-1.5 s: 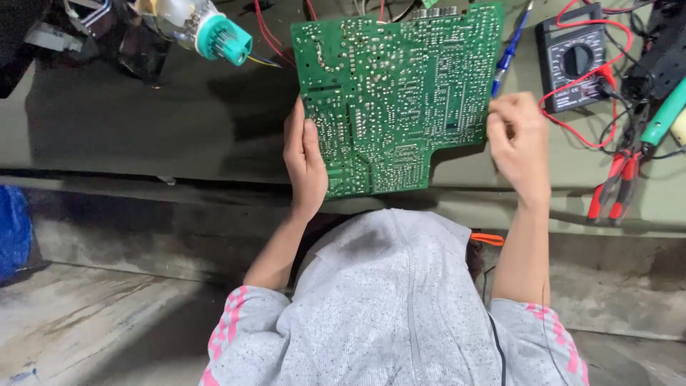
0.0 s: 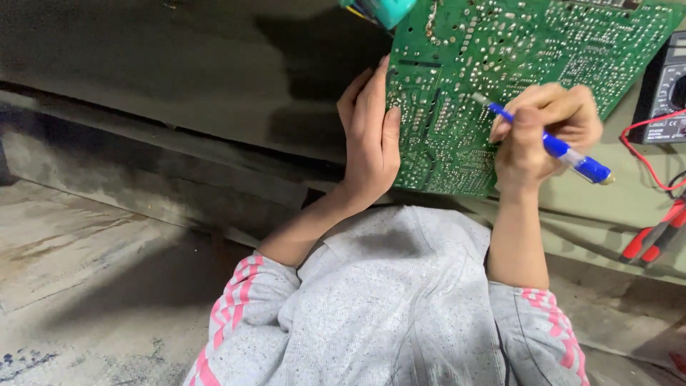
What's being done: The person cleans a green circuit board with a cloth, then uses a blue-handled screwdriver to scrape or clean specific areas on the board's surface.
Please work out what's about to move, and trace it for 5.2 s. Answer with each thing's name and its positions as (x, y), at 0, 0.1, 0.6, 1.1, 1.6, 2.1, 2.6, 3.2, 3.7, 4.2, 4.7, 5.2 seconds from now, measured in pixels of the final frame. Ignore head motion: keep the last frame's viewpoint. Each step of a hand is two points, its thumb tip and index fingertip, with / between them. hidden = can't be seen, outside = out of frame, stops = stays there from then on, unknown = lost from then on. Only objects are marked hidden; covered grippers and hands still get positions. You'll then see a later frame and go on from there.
blue-handled screwdriver: (549, 142) (541, 143) (528, 138) (533, 140) (532, 135) (533, 135) (533, 133) (530, 133) (528, 132) (470, 155) stops
right hand: (525, 109)/(530, 128) (518, 101)/(526, 130) (505, 91)/(517, 133) (510, 89)/(521, 133) (509, 88)/(522, 129) (510, 88)/(524, 128) (509, 87)/(522, 124) (510, 85)/(522, 126) (505, 89)/(518, 127) (464, 134)/(474, 145) (460, 132)/(470, 146) (460, 132)/(470, 149)

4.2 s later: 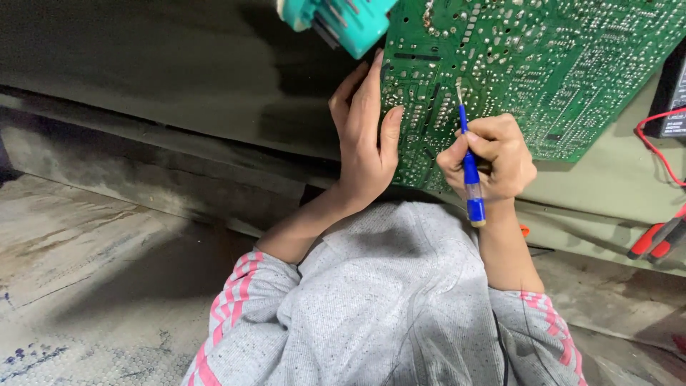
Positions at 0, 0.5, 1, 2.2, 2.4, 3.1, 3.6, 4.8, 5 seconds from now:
blue-handled screwdriver: (468, 159) (464, 158) (464, 158) (464, 159) (466, 158) (478, 155) (496, 154) (491, 154) (481, 154)
right hand: (463, 135)/(474, 146) (459, 132)/(470, 147) (458, 133)/(470, 150) (460, 132)/(472, 150) (459, 130)/(471, 148) (469, 123)/(480, 144) (484, 125)/(502, 142) (484, 122)/(494, 145) (467, 125)/(479, 143)

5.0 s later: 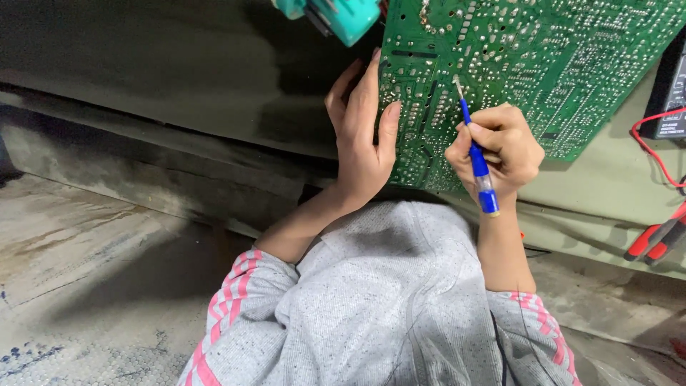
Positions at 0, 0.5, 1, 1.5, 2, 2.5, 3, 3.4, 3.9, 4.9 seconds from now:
blue-handled screwdriver: (476, 151) (467, 154) (462, 157) (463, 163) (462, 155) (467, 155) (529, 137) (533, 126) stops
right hand: (462, 122)/(474, 140) (457, 128)/(470, 144) (457, 133)/(472, 153) (458, 135)/(470, 152) (456, 127)/(466, 141) (458, 127)/(471, 144) (491, 112)/(511, 118) (492, 106)/(505, 112) stops

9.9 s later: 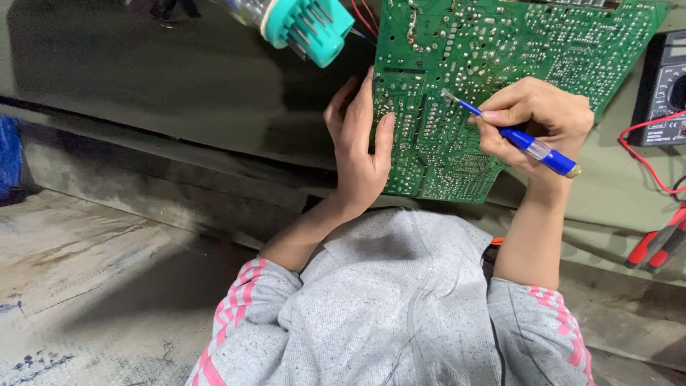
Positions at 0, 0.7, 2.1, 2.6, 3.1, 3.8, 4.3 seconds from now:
blue-handled screwdriver: (517, 136) (512, 136) (443, 166) (435, 167) (436, 168) (430, 165) (429, 164)
right hand: (474, 112)/(486, 121) (469, 110)/(482, 120) (430, 139)/(441, 154) (428, 138)/(437, 156) (429, 139)/(440, 158) (431, 138)/(431, 149) (429, 135)/(430, 149)

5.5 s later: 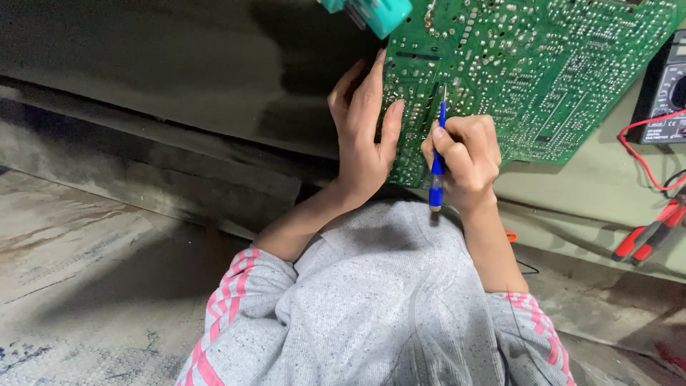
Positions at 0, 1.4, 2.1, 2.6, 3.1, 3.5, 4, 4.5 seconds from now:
blue-handled screwdriver: (439, 153) (452, 158) (454, 156) (453, 161) (446, 156) (447, 153) (452, 162) (491, 163)
left hand: (397, 103)/(385, 60) (397, 102)/(386, 61) (397, 102)/(385, 61) (397, 102)/(384, 61) (399, 102)/(385, 61) (399, 102)/(386, 61) (396, 102)/(386, 61) (400, 141)/(375, 86)
right hand: (436, 124)/(439, 139) (444, 129)/(453, 146) (445, 127)/(458, 147) (445, 128)/(455, 144) (447, 124)/(449, 139) (445, 121)/(448, 138) (448, 131)/(457, 150) (480, 135)/(488, 146)

